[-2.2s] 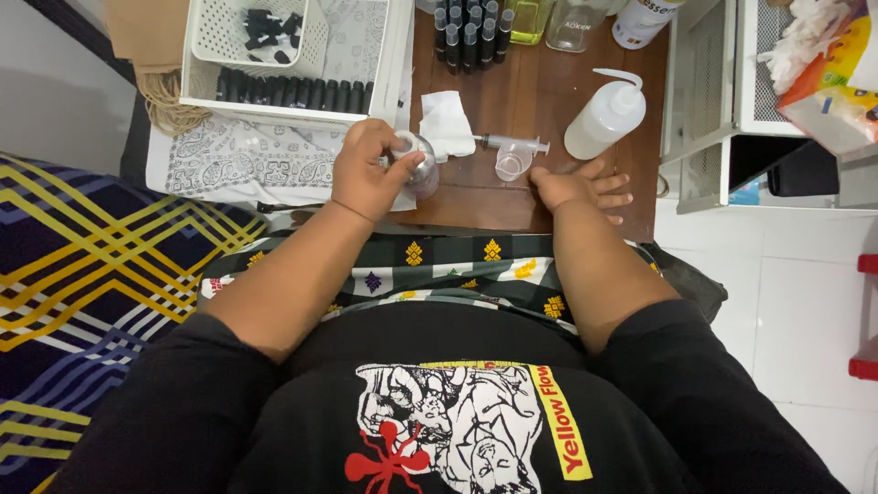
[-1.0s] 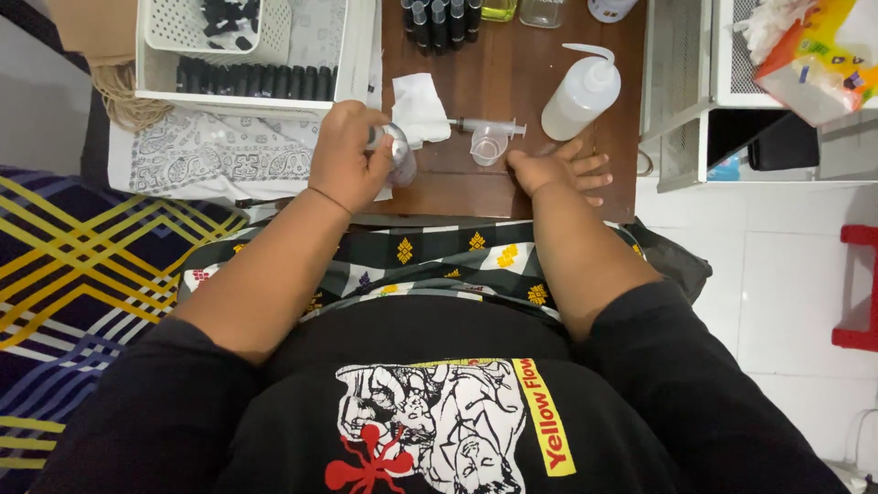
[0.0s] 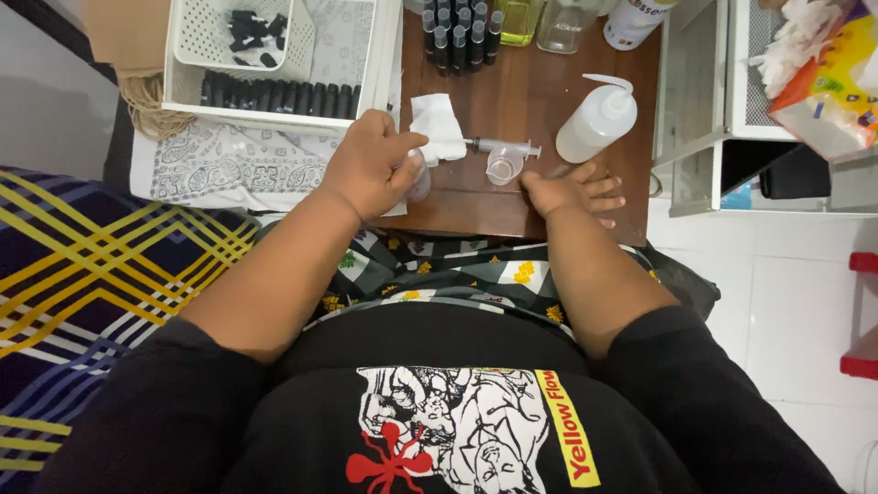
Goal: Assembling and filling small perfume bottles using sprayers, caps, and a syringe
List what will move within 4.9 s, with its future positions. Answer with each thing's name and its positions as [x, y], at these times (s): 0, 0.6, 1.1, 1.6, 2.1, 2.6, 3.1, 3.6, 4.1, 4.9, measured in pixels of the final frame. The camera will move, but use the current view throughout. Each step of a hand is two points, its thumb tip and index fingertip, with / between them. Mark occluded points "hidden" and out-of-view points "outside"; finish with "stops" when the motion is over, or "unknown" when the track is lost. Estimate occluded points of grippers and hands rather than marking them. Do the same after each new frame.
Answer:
silver bottle with purple label: [416, 176] [410, 172] [406, 170] [410, 168] [408, 169] [414, 169] [414, 173] [415, 161] [505, 64] [541, 47]
left hand: [415, 159]/[422, 145] [407, 167]/[408, 154] [399, 165]/[381, 138] [400, 165]/[378, 138] [403, 161]/[385, 142] [406, 163]/[399, 135] [408, 164]/[406, 137] [425, 145]/[404, 127] [500, 48]/[503, 9] [543, 20]/outside
right hand: [525, 176]/[596, 166] [523, 186]/[600, 163] [542, 213]/[591, 171] [549, 216]/[591, 174] [553, 222]/[588, 180] [561, 225]/[590, 185] [563, 225]/[588, 190] [558, 225]/[606, 190] [534, 226]/[608, 187] [531, 224]/[601, 183]

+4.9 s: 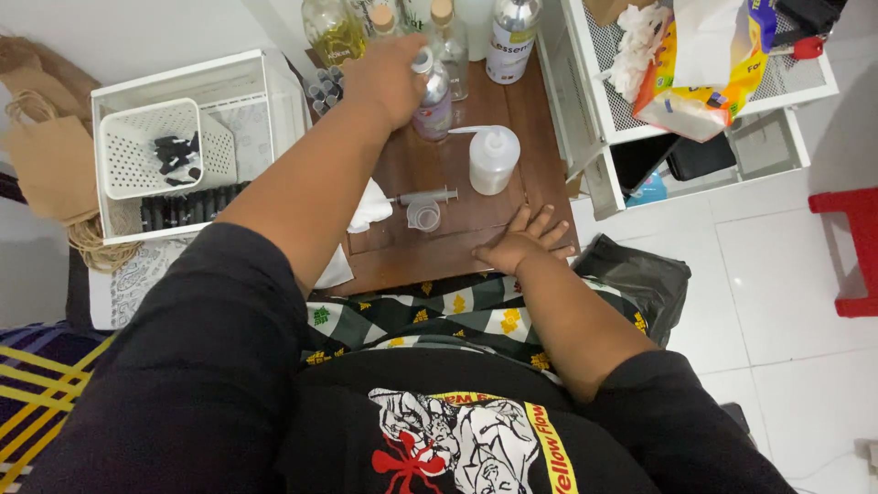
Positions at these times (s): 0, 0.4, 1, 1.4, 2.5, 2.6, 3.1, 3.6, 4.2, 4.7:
white squeeze wash bottle: [492, 159] [492, 159] [492, 149] [488, 177] [512, 194] [510, 197] [511, 200] [512, 205] [516, 200] [508, 183]
left hand: [419, 80]/[426, 41] [370, 190]/[365, 158] [222, 284]/[266, 268] [205, 292]/[251, 273] [187, 299]/[238, 278] [188, 299]/[239, 277] [183, 302]/[235, 282] [184, 306]/[235, 285] [184, 304]/[235, 281] [199, 288]/[248, 270]
right hand: [470, 259]/[526, 203] [465, 248]/[529, 202] [475, 165]/[517, 126] [514, 200]/[508, 148] [505, 194]/[505, 173] [511, 197]/[501, 178] [520, 215]/[503, 180] [516, 212]/[498, 187] [528, 216]/[504, 186] [521, 212]/[532, 163]

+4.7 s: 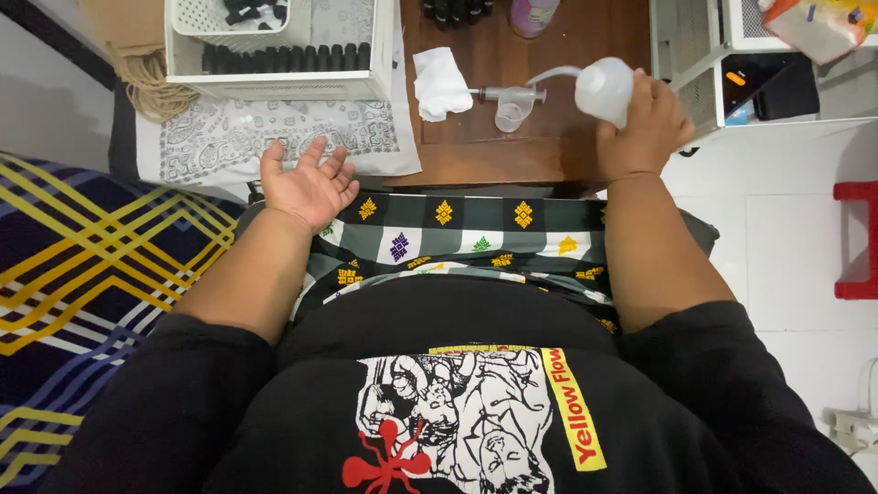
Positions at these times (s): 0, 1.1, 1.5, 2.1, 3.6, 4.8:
white squeeze wash bottle: [608, 91] [604, 28] stops
small clear measuring cup: [513, 110] [513, 110] [518, 109] [530, 103] [532, 96] [560, 70]
small black perfume bottle: hidden hidden hidden hidden [365, 51] [392, 69]
left hand: [281, 143]/[324, 140] [276, 125]/[317, 122] [322, 117]/[330, 120] [332, 37]/[338, 38] [370, 66]/[367, 43] [399, 66]/[397, 36]
right hand: [608, 127]/[639, 71] [535, 96]/[569, 69] [507, 134]/[524, 91] [520, 121]/[536, 81] [522, 117]/[540, 74] [548, 84]/[585, 44]

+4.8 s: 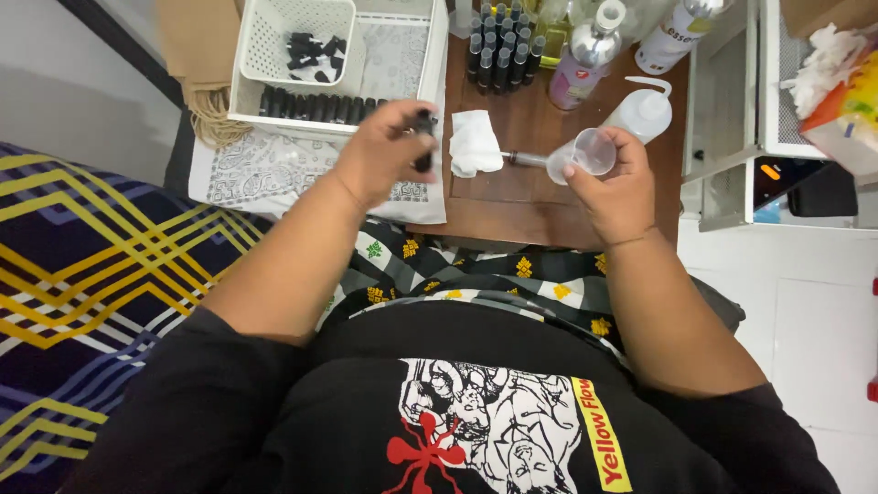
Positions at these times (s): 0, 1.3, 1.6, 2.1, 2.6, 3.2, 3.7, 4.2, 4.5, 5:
small clear measuring cup: [583, 156] [493, 190] [481, 187] [469, 179] [474, 169] [477, 157] [484, 158] [542, 172] stops
small black perfume bottle: [423, 141] [465, 208] [467, 202] [457, 198] [464, 191] [470, 188] [473, 188] [470, 183] [465, 181] [473, 178]
left hand: [429, 140]/[431, 113] [470, 229]/[488, 196] [467, 222]/[483, 188] [463, 216]/[472, 182] [471, 203]/[480, 174] [479, 200]/[489, 181] [484, 201]/[487, 184] [476, 196]/[480, 172] [459, 194]/[457, 169] [287, 77]/[298, 77]
right hand: [569, 168]/[609, 136] [499, 201]/[486, 154] [494, 193]/[477, 148] [489, 186]/[466, 145] [499, 176]/[470, 142] [475, 169]/[462, 157] [485, 176]/[481, 169] [533, 196]/[560, 157] [599, 165]/[614, 155] [596, 189]/[615, 177]

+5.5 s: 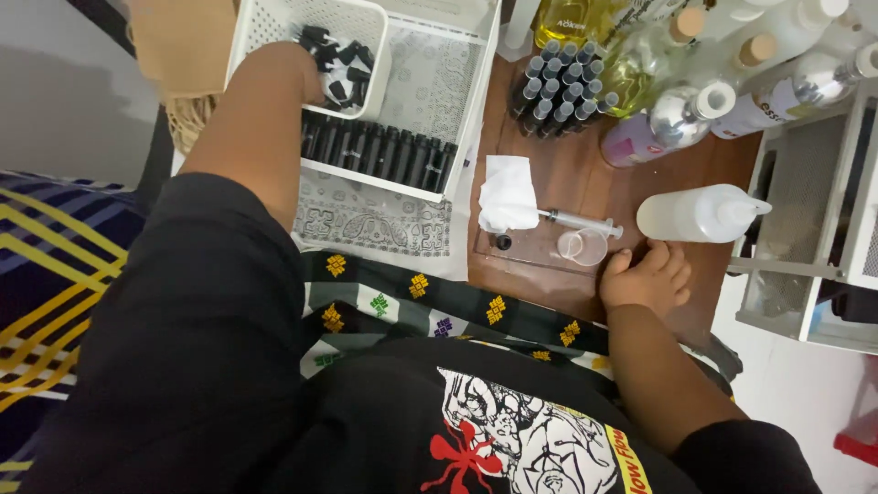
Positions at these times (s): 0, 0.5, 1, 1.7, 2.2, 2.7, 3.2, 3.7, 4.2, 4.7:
black sprayer head: hidden hidden hidden hidden [310, 30] [320, 155] [497, 343] [527, 372] [519, 403] [528, 416]
thin white dip tube: hidden hidden hidden hidden hidden [367, 159] [549, 356] [605, 433] [667, 470] outside
left hand: [320, 102]/[299, 89] [331, 95]/[320, 77] [307, 57]/[294, 72] [309, 67]/[308, 55] [310, 40]/[294, 33] [304, 154]/[325, 183] [481, 329]/[489, 366] [522, 368]/[529, 393] [513, 395]/[509, 422] [520, 414]/[501, 429]
right hand: [624, 256]/[653, 244] [623, 256]/[652, 245] [622, 256]/[654, 245] [625, 258]/[653, 248] [622, 257]/[654, 247] [618, 244]/[647, 236] [549, 367]/[539, 323] [525, 439]/[541, 418] [598, 455]/[628, 444] outside

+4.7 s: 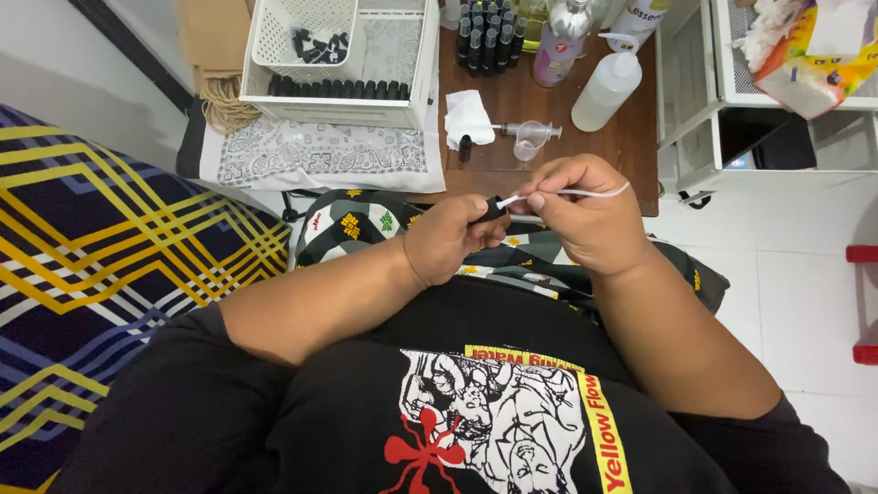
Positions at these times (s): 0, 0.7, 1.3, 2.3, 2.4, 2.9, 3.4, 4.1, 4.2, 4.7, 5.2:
small black perfume bottle: [465, 148] [465, 148] [465, 148] [465, 148] [465, 148] [465, 148] [465, 148] [463, 165] [466, 167] [490, 182] [482, 185]
black sprayer head: [491, 209] [493, 211] [496, 211] [457, 166] [451, 162] [462, 174] [511, 145] [510, 153] [511, 155] [511, 163] [511, 179]
thin white dip tube: [582, 192] [577, 191] [574, 195] [482, 146] [475, 148] [484, 135] [494, 123] [489, 142] [489, 141] hidden hidden
left hand: [483, 205]/[474, 230] [487, 207]/[479, 231] [487, 205]/[498, 217] [452, 160]/[453, 188] [446, 158]/[449, 183] [475, 167]/[445, 185] [459, 166]/[452, 124] [470, 172]/[472, 157] [475, 174]/[475, 160] [499, 191]/[504, 174] [504, 194]/[504, 179]
right hand: [524, 200]/[543, 193] [522, 200]/[543, 194] [518, 201]/[539, 195] [529, 177]/[544, 165] [519, 175]/[531, 165] [470, 178]/[461, 162] [497, 148]/[496, 125] [496, 156]/[500, 139] [496, 158]/[497, 141] [506, 167]/[502, 149] [505, 183]/[504, 165]

